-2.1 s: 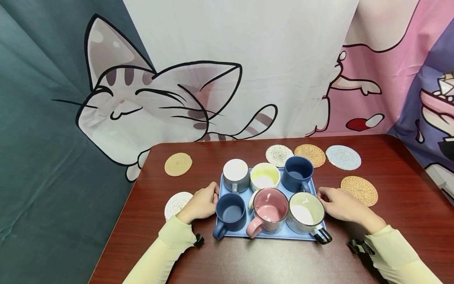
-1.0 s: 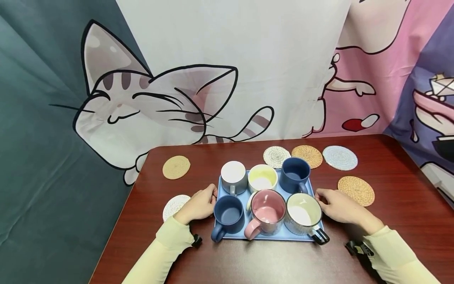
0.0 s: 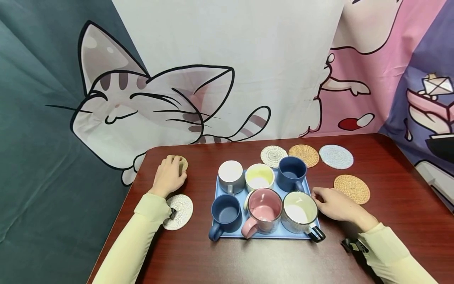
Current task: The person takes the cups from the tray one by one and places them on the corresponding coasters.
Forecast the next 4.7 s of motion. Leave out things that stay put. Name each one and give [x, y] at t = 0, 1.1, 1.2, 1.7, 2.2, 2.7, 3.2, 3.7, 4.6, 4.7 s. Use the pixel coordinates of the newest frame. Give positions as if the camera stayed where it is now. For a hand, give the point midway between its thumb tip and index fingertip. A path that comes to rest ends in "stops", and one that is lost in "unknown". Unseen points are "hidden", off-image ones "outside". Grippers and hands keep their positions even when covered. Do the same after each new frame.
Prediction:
tan round coaster: [175, 166] [182, 166] [185, 166] [199, 164] [211, 163] [222, 161] [227, 160] stops
left hand: [181, 166] [185, 167] [187, 167] [201, 167] [214, 165] [219, 166] [221, 166] [224, 167] [212, 168] [210, 169]

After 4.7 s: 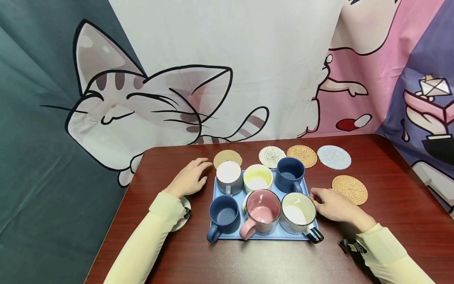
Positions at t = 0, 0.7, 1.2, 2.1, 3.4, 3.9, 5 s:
white woven coaster: [175, 214] [175, 214] [175, 213] [179, 206] [192, 178] [196, 170] hidden
left hand: [208, 170] [191, 196] [184, 212] [182, 211] [194, 180] [199, 171] unknown

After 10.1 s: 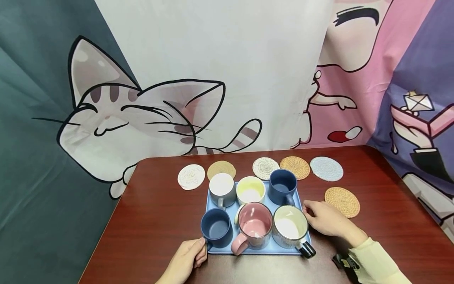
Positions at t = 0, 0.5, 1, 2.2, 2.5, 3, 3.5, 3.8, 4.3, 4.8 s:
dark blue mug: [217, 228] [216, 227] [207, 223] [190, 172] [188, 169] stops
left hand: [199, 252] [197, 251] [185, 244] [175, 187] [176, 181] [175, 180] [178, 179] [164, 176] [189, 189] [213, 205]

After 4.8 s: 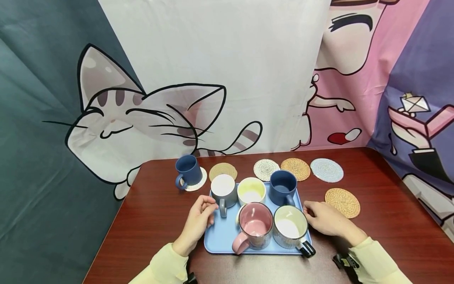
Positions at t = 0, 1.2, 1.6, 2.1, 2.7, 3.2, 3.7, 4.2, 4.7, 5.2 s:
gray mug with white interior: [224, 191] [224, 191] [224, 190] [223, 190] [218, 179] [219, 172] [219, 167] stops
left hand: [214, 205] [226, 209] [223, 208] [215, 207] [208, 195] [208, 186] [209, 179] stops

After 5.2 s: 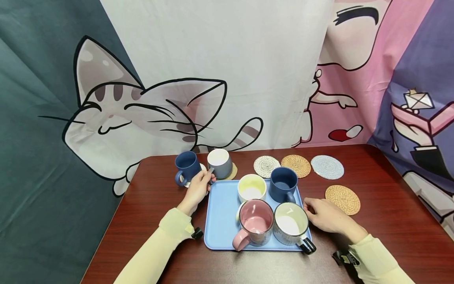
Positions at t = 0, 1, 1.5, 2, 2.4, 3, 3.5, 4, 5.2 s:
cream mug with black handle: [290, 224] [290, 224] [290, 224] [290, 224] [290, 224] [290, 224] [291, 224] [291, 224] [300, 227]
left hand: [211, 176] [204, 197] [206, 206] [206, 212] stops
right hand: [307, 213] [307, 213] [307, 213] [307, 213] [307, 219] [313, 240] [306, 254] [309, 254] [327, 256]

